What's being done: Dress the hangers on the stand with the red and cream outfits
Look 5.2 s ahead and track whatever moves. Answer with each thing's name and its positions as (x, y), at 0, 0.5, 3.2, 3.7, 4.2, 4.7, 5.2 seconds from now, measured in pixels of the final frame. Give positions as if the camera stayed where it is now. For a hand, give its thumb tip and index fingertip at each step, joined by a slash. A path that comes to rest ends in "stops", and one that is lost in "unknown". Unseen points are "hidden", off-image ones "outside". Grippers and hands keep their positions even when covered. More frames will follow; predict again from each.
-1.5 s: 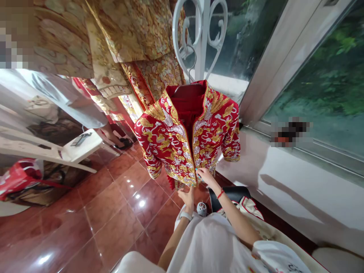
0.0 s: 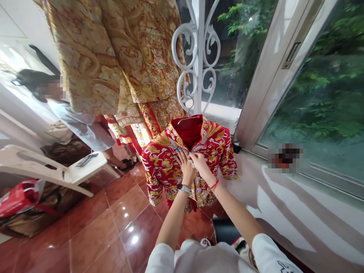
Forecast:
wooden hanger with black arms: hidden hidden hidden hidden (218, 237) (191, 242) (202, 180)
left hand: (191, 160)/(185, 150) (190, 160)/(185, 149) (172, 175)/(166, 174) unknown
right hand: (185, 153)/(191, 160) (183, 137)/(186, 145) unknown

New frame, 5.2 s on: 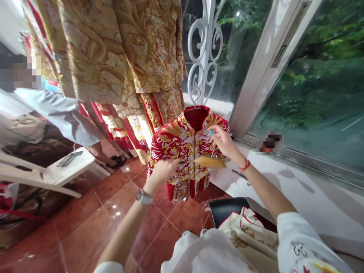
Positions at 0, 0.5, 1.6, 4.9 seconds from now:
wooden hanger with black arms: (209, 162) (197, 109) (194, 115) (192, 118)
left hand: (178, 165)/(178, 165) (169, 118)/(172, 117) (163, 136)/(161, 127) (149, 232)/(144, 222)
right hand: (208, 135)/(207, 135) (199, 76)/(195, 85) (254, 175)/(251, 165) unknown

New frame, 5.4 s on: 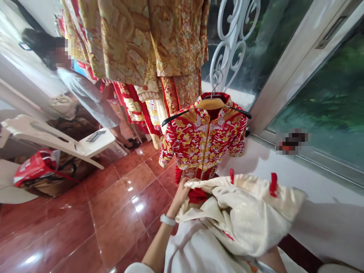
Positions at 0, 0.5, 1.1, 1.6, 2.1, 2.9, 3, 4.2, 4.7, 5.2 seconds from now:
cream skirt with red trim: (245, 212) (220, 201) (199, 182) (200, 157) (202, 149) (203, 144) (204, 144) (202, 146) (199, 142) (199, 146)
left hand: (192, 190)/(194, 183) (184, 163)/(191, 151) (169, 181)/(182, 180) (162, 145)/(171, 140) (166, 133)/(170, 132) (164, 109)/(169, 109) (173, 109)/(174, 109) (181, 120)/(187, 113) (204, 133)/(209, 136) (215, 176)/(236, 186)

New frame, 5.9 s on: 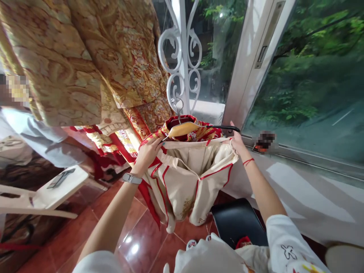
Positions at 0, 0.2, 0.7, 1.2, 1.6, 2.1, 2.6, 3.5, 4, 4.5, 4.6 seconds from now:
cream skirt with red trim: (188, 178) (187, 176) (186, 172) (185, 173) (186, 172) (184, 173) (184, 174) (181, 173) (183, 172) (179, 173) (178, 175)
left hand: (162, 143)/(164, 138) (161, 143)/(163, 141) (168, 142)/(166, 133) (213, 139)/(220, 129) (211, 136)/(216, 129) (153, 157)/(144, 148) (152, 141)/(159, 137) (156, 144)/(150, 141) (148, 141)/(142, 135) (140, 131)/(139, 123) (150, 140)/(153, 132)
right hand: (223, 140)/(228, 123) (225, 131)/(220, 121) (223, 124)/(220, 113) (230, 127)/(222, 119) (217, 116)/(212, 109) (214, 136)/(210, 124) (210, 135)/(201, 126) (188, 129)/(182, 122) (166, 127)/(176, 130) stops

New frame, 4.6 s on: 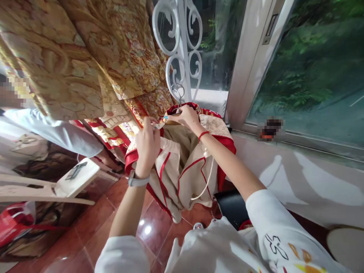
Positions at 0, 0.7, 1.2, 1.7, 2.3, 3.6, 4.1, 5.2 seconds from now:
left hand: (152, 129)/(155, 121) (191, 186)/(187, 179) (196, 195)/(199, 192) (196, 197)/(200, 190) (194, 193)/(198, 190) (144, 161)/(147, 154) (156, 135)/(158, 138) (142, 137)/(145, 135)
right hand: (167, 117)/(177, 119) (192, 181)/(191, 178) (194, 190)/(195, 187) (194, 190)/(196, 191) (190, 173)/(194, 179) (208, 130)/(210, 123) (176, 118)/(180, 115) (171, 121)/(180, 118)

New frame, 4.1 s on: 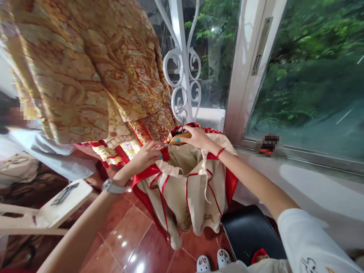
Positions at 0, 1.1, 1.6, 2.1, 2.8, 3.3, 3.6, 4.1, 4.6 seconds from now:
cream skirt with red trim: (185, 186) (182, 181) (183, 181) (182, 187) (193, 182) (182, 183) (177, 184) (189, 188) (192, 185)
left hand: (160, 157)/(161, 159) (146, 159)/(148, 156) unknown
right hand: (179, 139)/(182, 135) (174, 142)/(183, 139) (175, 138)/(181, 138) (174, 139)/(180, 138) (174, 137)/(181, 137) (172, 137)/(179, 139) (170, 136)/(177, 140) (184, 140)/(187, 135) (179, 118)/(173, 115)

